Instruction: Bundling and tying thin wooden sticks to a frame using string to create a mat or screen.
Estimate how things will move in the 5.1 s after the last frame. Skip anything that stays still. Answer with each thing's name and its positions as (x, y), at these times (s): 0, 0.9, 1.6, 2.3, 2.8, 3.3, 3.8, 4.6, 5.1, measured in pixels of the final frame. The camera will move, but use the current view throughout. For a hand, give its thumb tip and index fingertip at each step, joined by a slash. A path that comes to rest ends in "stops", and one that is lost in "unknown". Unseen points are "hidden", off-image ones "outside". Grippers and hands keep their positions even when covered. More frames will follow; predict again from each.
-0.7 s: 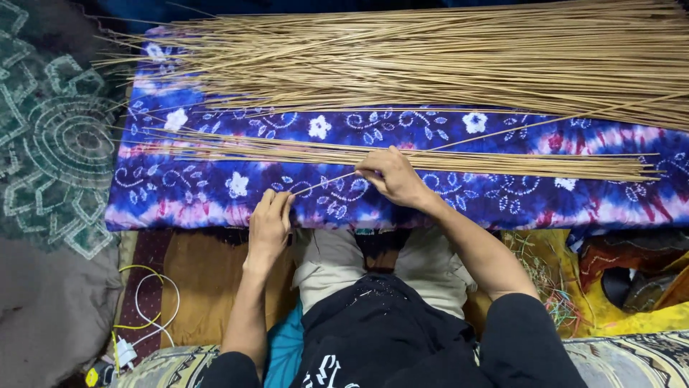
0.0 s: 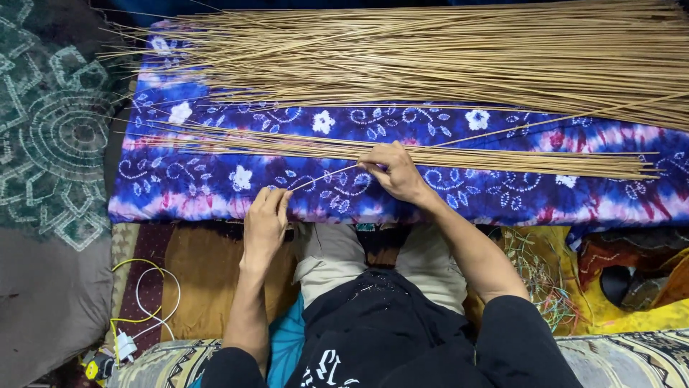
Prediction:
single long thin wooden stick: (482, 135) (480, 134) (481, 136) (480, 136) (463, 144) (472, 138) (453, 141) (445, 148) (422, 155)
left hand: (291, 194)/(290, 198) (283, 199)/(279, 222) (284, 198)/(277, 220) (281, 198)/(278, 214) (324, 208)/(322, 208) (310, 200)/(316, 202) (291, 196)/(296, 196) (332, 201)/(336, 198) (313, 200)/(318, 203)
right hand: (360, 166)/(357, 166) (358, 167)/(355, 167) (359, 168)/(355, 168) (357, 171)/(353, 172) (352, 190)/(354, 191) (370, 172)/(368, 172) (379, 161)/(376, 160) (379, 174)/(377, 174) (410, 156)/(409, 158)

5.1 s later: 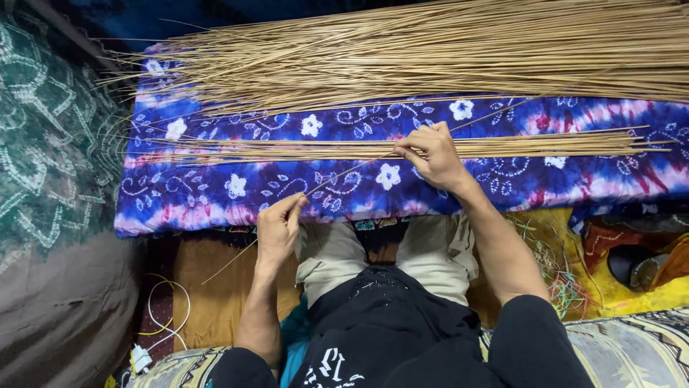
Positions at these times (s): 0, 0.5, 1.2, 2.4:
single long thin wooden stick: (407, 148) (387, 167) (366, 169) (356, 186)
left hand: (302, 200)/(308, 202) (335, 196)/(337, 197) (327, 194)/(332, 190) (327, 203)/(329, 205)
right hand: (396, 150)/(395, 151) (382, 170)/(384, 168) (391, 159)/(389, 161) (389, 173)/(389, 174)

